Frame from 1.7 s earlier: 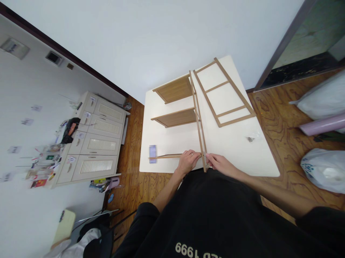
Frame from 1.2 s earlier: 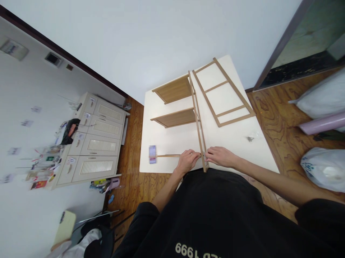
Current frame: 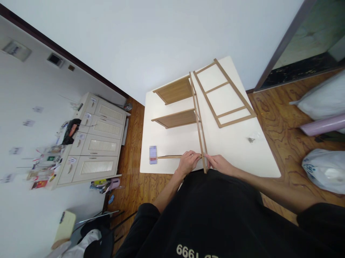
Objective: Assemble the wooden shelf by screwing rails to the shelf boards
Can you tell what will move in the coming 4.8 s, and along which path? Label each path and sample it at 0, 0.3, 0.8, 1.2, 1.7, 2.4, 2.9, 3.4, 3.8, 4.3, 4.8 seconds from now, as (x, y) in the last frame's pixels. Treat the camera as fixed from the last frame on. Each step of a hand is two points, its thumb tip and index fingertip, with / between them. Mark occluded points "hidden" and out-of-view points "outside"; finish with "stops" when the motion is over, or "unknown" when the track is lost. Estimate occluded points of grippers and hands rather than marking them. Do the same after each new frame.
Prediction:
right hand: (204, 155)/(209, 165) (203, 153)/(207, 163) (208, 163)/(205, 162) (206, 161)/(209, 161) (202, 148)/(209, 158) (206, 156)/(208, 155) (203, 153)/(209, 163) (205, 163)/(205, 160) (203, 158)/(207, 159) (206, 157)/(204, 157) (208, 157)/(203, 156)

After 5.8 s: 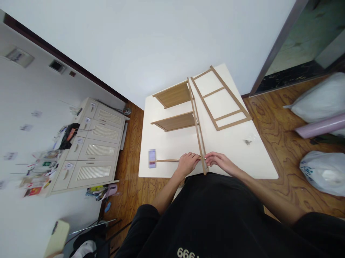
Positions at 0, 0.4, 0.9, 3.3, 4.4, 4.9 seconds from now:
partly assembled wooden shelf: (196, 122) (196, 122) (196, 122) (149, 117) (158, 129) (154, 130)
left hand: (199, 159)/(198, 159) (199, 159)/(197, 159) (199, 159)/(197, 159) (136, 149)/(143, 146) (170, 151)/(171, 153) (166, 160)/(168, 154)

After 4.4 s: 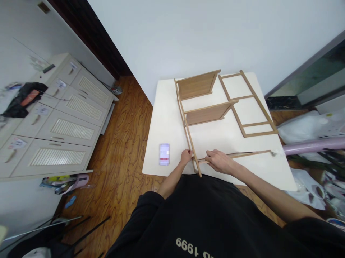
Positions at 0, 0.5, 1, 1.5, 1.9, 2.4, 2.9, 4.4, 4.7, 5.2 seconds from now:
partly assembled wooden shelf: (187, 122) (187, 122) (188, 123) (188, 123) (189, 126) (186, 127) (185, 129) (201, 134) stops
left hand: (192, 150)/(192, 152) (200, 161)/(200, 155) (203, 162)/(203, 158) (201, 163)/(200, 155) (198, 156)/(203, 152) (207, 152)/(207, 150) (224, 147)/(220, 145) (255, 142)/(257, 134) (260, 139)/(257, 133) (259, 133)/(257, 129)
right hand: (208, 161)/(209, 162) (207, 157)/(208, 157) (210, 159)/(212, 160) (211, 160)/(213, 158) (224, 153)/(225, 155) (227, 141)/(228, 143) (232, 126)/(230, 126) (285, 159)/(283, 160) (285, 155)/(286, 155) (280, 154)/(279, 155)

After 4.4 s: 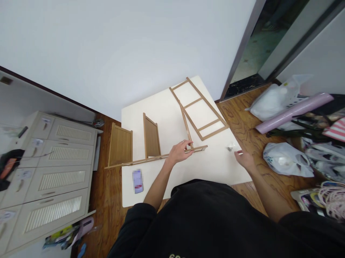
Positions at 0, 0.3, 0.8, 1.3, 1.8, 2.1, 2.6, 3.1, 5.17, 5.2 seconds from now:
small clear bag of screws: (232, 148) (233, 149) (227, 151) (199, 162) (194, 159) (194, 164) (192, 161) (190, 166) (193, 166) (193, 166)
left hand: (193, 152)/(193, 143) (194, 149)/(193, 143) (187, 146)/(188, 141) (200, 162)/(199, 163) (193, 163)/(192, 161) (193, 164)/(189, 162) (184, 162)/(189, 162) (186, 169)/(189, 166) (190, 165)/(192, 164) (191, 165)/(193, 165)
right hand: (236, 151)/(237, 152) (236, 147)/(239, 146) (226, 150)/(228, 150) (197, 163)/(200, 165) (194, 161)/(195, 158) (194, 160)/(194, 162) (194, 163)/(194, 160) (192, 167)/(192, 164) (199, 163)/(198, 156) (199, 165)/(198, 157)

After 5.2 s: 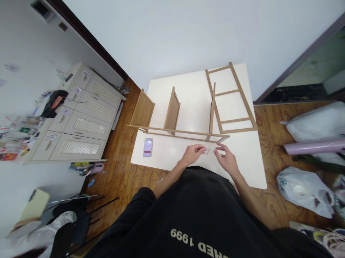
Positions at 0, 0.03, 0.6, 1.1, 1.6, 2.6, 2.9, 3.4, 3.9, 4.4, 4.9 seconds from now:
small clear bag of screws: (208, 150) (207, 151) (226, 153) (241, 151) stops
small metal screw: hidden hidden hidden hidden (211, 149) (210, 140) (210, 139) stops
left hand: (206, 148)/(207, 148) (207, 149)/(207, 149) (223, 149)/(220, 151) (211, 147)/(210, 150) (213, 148)/(213, 149) (207, 129)/(214, 126) (211, 128)/(215, 127) stops
right hand: (215, 150)/(216, 144) (214, 151)/(216, 144) (232, 155)/(231, 155) (245, 153)/(248, 153) (211, 150)/(211, 149) (211, 139)/(213, 140) (212, 138)/(213, 139) stops

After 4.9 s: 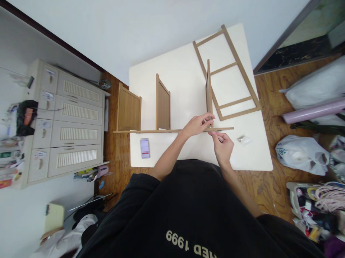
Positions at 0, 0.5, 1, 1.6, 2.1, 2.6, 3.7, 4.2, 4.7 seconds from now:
left hand: (213, 121)/(215, 119) (213, 122)/(212, 114) (211, 125)/(217, 119) (209, 130)/(218, 118) stops
right hand: (213, 131)/(213, 133) (213, 131)/(213, 133) (212, 132)/(212, 133) (213, 132)/(212, 132) (213, 133)/(212, 133) (219, 141)/(216, 139) (213, 138)/(212, 135) (213, 135)/(212, 136) (214, 133)/(212, 136)

